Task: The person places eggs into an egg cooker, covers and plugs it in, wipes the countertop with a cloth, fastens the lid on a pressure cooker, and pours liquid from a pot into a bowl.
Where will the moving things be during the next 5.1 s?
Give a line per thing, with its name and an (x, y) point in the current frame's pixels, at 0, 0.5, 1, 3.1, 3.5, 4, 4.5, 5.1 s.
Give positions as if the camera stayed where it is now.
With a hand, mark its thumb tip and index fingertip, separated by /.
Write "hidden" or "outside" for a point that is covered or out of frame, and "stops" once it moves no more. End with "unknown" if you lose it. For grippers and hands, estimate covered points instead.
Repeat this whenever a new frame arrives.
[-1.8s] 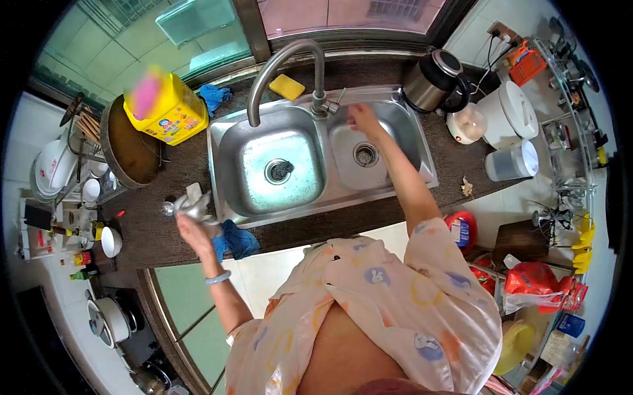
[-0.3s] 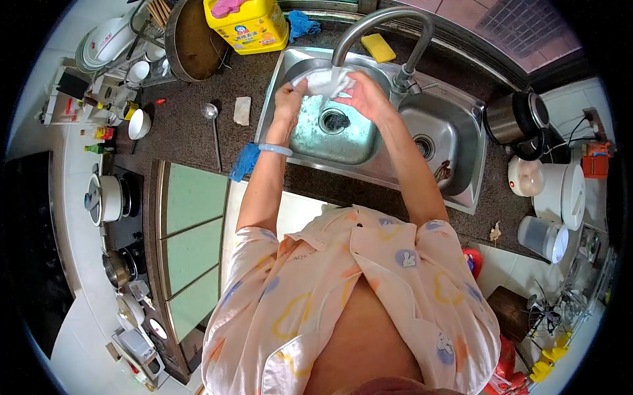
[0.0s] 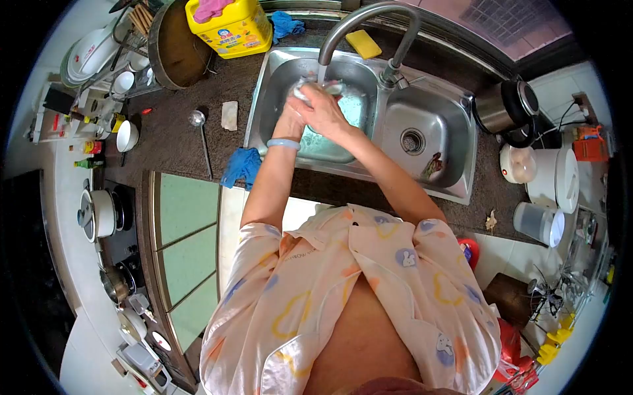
white cleaning cloth: (315, 91) (312, 84) (309, 87) (314, 120) (338, 133) (369, 152) (450, 231) (487, 234)
left hand: (308, 81)/(324, 79) (312, 79)/(323, 71) (300, 79)/(317, 79) (306, 107)/(316, 107) (313, 119)/(323, 120) (374, 140)/(382, 145) (457, 216)/(452, 215) (499, 223)/(498, 216)
right hand: (299, 94)/(298, 85) (310, 82)/(320, 75) (298, 99)/(306, 93) (324, 129)/(325, 113) (304, 124)/(310, 131) (379, 146)/(378, 149) (461, 240)/(463, 232) (490, 233)/(487, 233)

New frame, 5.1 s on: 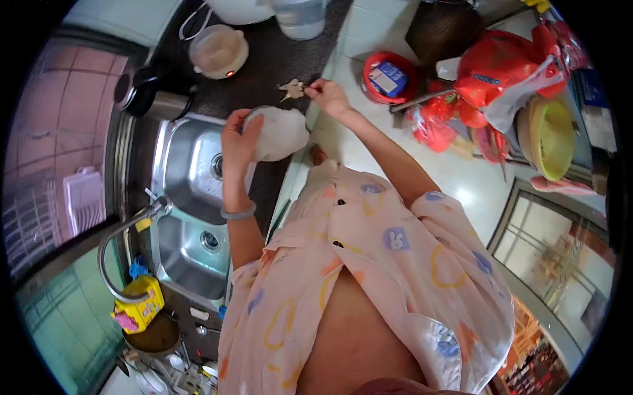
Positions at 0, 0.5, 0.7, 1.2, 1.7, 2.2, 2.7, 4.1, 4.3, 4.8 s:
white cleaning cloth: (277, 133) (273, 115) (275, 111) (291, 87) (277, 110) (271, 109) (286, 106) (278, 74) (258, 104) (254, 117)
dried brown herb sprig: (293, 90) (355, 75) (396, 85) (443, 116) (489, 137) (513, 106) hidden hidden hidden hidden
left hand: (258, 119)/(253, 116) (280, 113)/(257, 100) (285, 106)/(260, 95) (303, 83)/(279, 70) (282, 105)/(263, 93) (280, 100)/(257, 92) (305, 105)/(278, 97) (290, 69)/(273, 57) (266, 95)/(249, 82) (259, 110)/(237, 106)
right hand: (306, 90)/(312, 91) (365, 79)/(368, 77) (404, 87)/(410, 88) (452, 122)/(454, 125) (490, 141)/(491, 145) (514, 113)/(514, 117) (497, 99)/(497, 98) (403, 84)/(401, 76) (393, 63)/(393, 58) (379, 67)/(379, 60)

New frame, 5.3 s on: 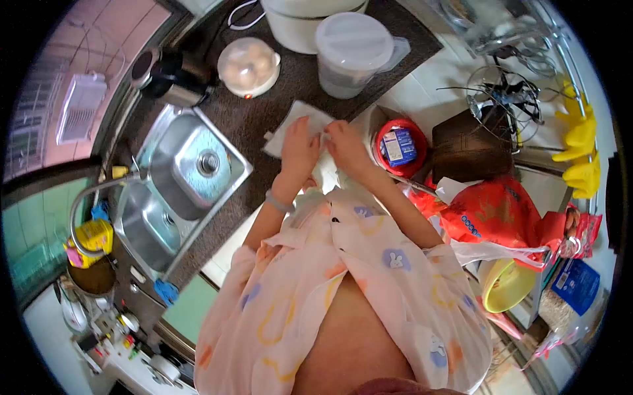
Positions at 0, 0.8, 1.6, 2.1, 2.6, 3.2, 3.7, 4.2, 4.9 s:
white cleaning cloth: (300, 131) (363, 117) (382, 43) outside (404, 37) (385, 33) (317, 82) (399, 36) (326, 103)
clear plastic pitcher with white lid: (354, 53) (342, 46) (332, 64) (329, 62) (329, 62) (321, 75) (294, 117) (296, 113) (338, 65)
left hand: (322, 136)/(310, 116) (404, 54)/(405, 51) (378, 101)/(384, 89) (370, 102)/(381, 87) (373, 117)/(364, 95) (332, 106)/(339, 130) (302, 153)/(311, 173) (307, 148)/(314, 171) (368, 100)/(374, 111)
right hand: (327, 143)/(327, 129) (376, 119)/(374, 108) (374, 55)/(374, 41) outside (393, 40)/(401, 31) (377, 38)/(376, 27) (311, 95)/(300, 85) (391, 42)/(392, 31) (373, 103)/(372, 94)

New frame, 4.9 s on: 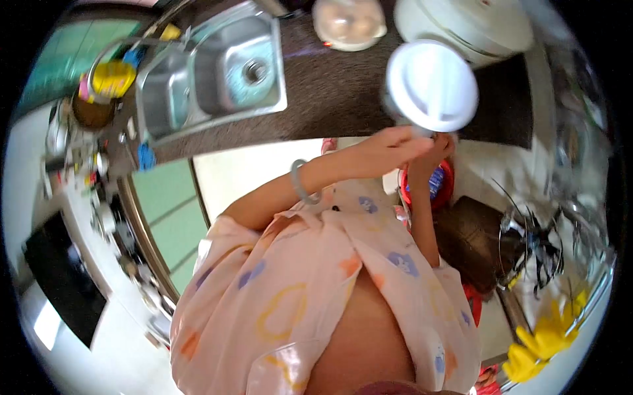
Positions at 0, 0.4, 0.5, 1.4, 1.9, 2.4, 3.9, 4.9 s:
white cleaning cloth: (392, 106) (300, 121) (289, 122) (172, 147) (204, 129) (168, 134) (154, 154) (134, 106)
clear plastic pitcher with white lid: (429, 87) (403, 87) stops
blue rag: (145, 156) (145, 156) (145, 156) (145, 156) (145, 156) (145, 156) (140, 68) (146, 65)
small off-white scouring pad: (132, 128) (132, 128) (132, 128) (132, 128) (132, 128) (132, 128) (132, 128) (120, 151)
left hand: (425, 146)/(423, 157) (303, 159)/(313, 139) (252, 172)/(257, 157) (193, 205)/(189, 199) (204, 142)/(191, 133) (167, 161)/(151, 160) (132, 92)/(125, 88) (117, 157)/(115, 155)
right hand: (432, 139)/(438, 130) (313, 144)/(311, 130) (298, 144)/(287, 130) (176, 157)/(168, 148) (207, 143)/(194, 135) (169, 135)/(173, 133) (153, 172)/(146, 166) (135, 113)/(132, 110)

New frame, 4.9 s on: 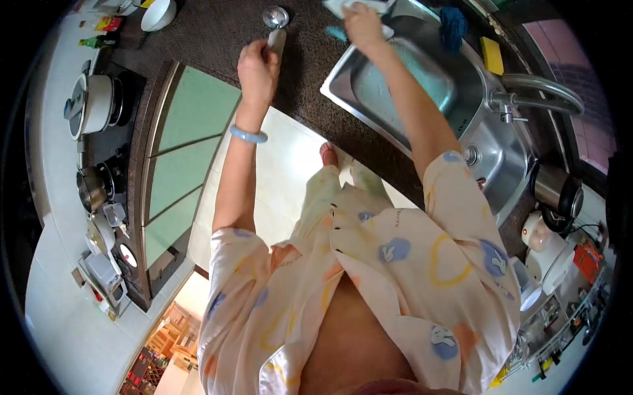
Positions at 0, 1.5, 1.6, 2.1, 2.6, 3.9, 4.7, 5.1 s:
white cleaning cloth: (356, 12) (200, 2) (191, 4) (172, 76) (184, 95) (90, 162) (60, 182) (60, 182)
steel ladle: (274, 22) (164, 82) (160, 91) (198, 30) (230, 26) hidden hidden hidden
small off-white scouring pad: (276, 42) (336, 38) (336, 38) (336, 38) (336, 38) hidden hidden hidden
left hand: (273, 51)/(267, 42) (168, 120)/(164, 111) (165, 126)/(161, 118) (201, 66)/(201, 56) (220, 59)/(218, 48) (123, 141)/(125, 139) (80, 154)/(88, 151) (79, 149)/(86, 146)
right hand: (345, 20)/(342, 10) (224, 5)/outside (212, 9)/outside (222, 83)/(211, 74) (233, 69)/(229, 68) (59, 128)/(54, 124) (67, 114)/(62, 111) (68, 113)/(62, 110)

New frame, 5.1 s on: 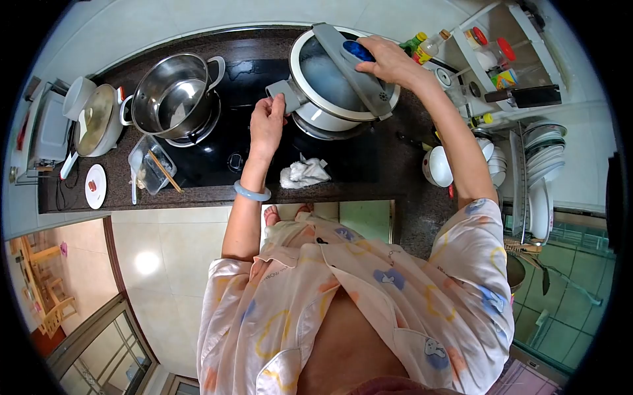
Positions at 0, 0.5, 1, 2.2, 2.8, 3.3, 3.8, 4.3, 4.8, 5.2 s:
left hand: (281, 95)/(283, 107) (282, 96)/(282, 106) (290, 93)/(274, 86) (390, 108)/(374, 90) (388, 116)/(381, 96) (381, 113)/(373, 90) (390, 114)/(371, 89) (391, 112)/(371, 89) (311, 39)/(310, 38) (323, 37)/(318, 34)
right hand: (357, 64)/(359, 42) (356, 64)/(360, 45) (359, 69)/(359, 44) (357, 65)/(357, 45) (349, 60)/(354, 40) (344, 56)/(361, 45) (351, 63)/(362, 49) (365, 68)/(355, 44) stops

